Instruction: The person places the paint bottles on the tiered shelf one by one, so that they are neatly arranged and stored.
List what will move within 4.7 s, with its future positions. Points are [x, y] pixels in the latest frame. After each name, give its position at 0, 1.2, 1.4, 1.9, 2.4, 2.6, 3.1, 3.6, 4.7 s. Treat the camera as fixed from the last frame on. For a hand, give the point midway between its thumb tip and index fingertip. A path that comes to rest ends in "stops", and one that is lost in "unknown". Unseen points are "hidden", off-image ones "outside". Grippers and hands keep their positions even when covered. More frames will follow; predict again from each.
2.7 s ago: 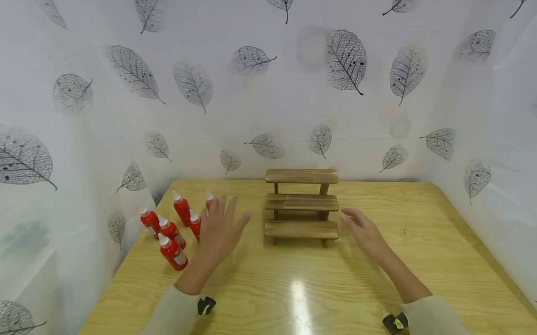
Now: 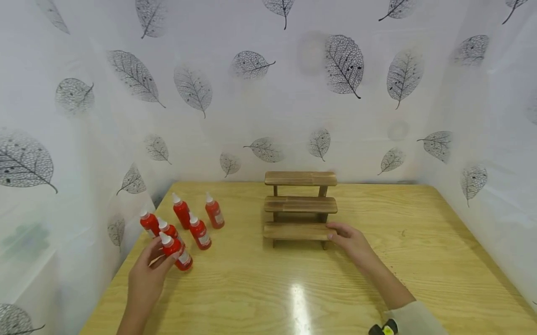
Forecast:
red paint bottle: [177, 253] [260, 201] [275, 190] [304, 169] [318, 160] stops
left hand: [170, 242] [261, 191] [276, 180] [305, 156] [321, 147] [322, 147] [319, 147] [297, 153] [218, 219]

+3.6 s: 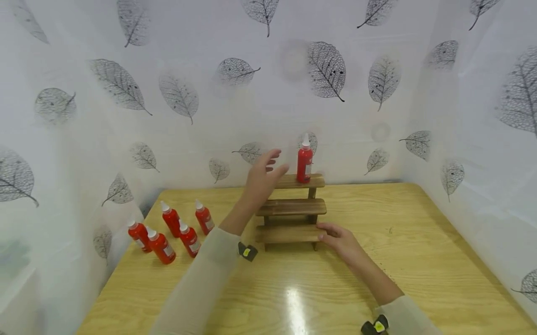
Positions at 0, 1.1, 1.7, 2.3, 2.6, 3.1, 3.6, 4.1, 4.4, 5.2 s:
red paint bottle: [190, 240] hidden [191, 240] [191, 240] [197, 235] [221, 209] [246, 185] [268, 166] [276, 160] [283, 163]
left hand: [285, 157] [208, 225] [185, 231] [186, 230] [192, 225] [216, 198] [246, 172] [268, 152] [276, 146] [284, 148]

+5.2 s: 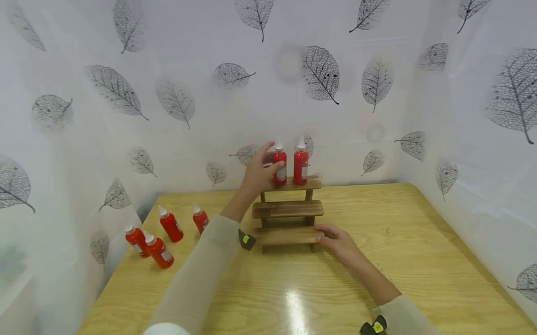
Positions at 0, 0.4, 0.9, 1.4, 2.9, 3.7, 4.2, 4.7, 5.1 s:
red paint bottle: [201, 220] [201, 220] [201, 220] [201, 220] [204, 223] [236, 210] [271, 198] [297, 194] [304, 192]
left hand: [280, 150] [263, 156] [229, 177] [198, 198] [199, 215] [235, 201] [272, 187] [300, 183] [306, 183]

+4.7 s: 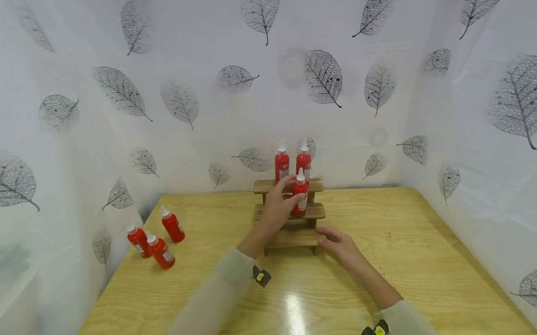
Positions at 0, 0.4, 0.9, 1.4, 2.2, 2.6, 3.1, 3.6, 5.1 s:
left hand: [302, 185] [308, 185] [308, 186] [302, 184] [262, 202] [224, 215] [179, 230] [145, 239] [156, 236]

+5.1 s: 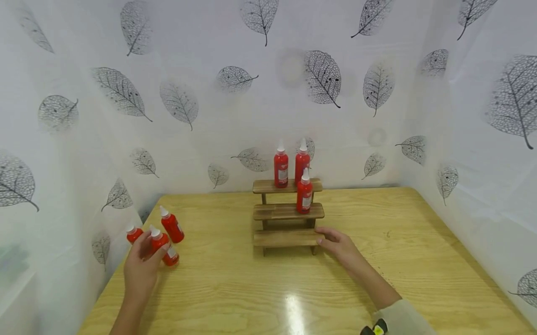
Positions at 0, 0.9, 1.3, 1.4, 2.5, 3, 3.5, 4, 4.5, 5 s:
red paint bottle: [164, 248] [222, 219] [246, 210] [254, 207] [279, 195] stops
left hand: [156, 236] [219, 209] [246, 200] [254, 196] [281, 183] [277, 184] [236, 199] [176, 212] [164, 214] [164, 215]

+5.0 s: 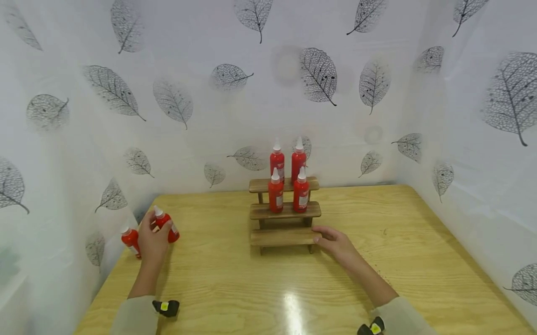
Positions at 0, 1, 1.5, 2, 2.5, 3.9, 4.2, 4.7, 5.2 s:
red paint bottle: [167, 226] [196, 219] [235, 216] [272, 222] [294, 222] [302, 221] stops
left hand: [160, 216] [190, 208] [232, 208] [272, 211] [296, 211] [287, 216] [258, 222] [195, 230] [136, 237]

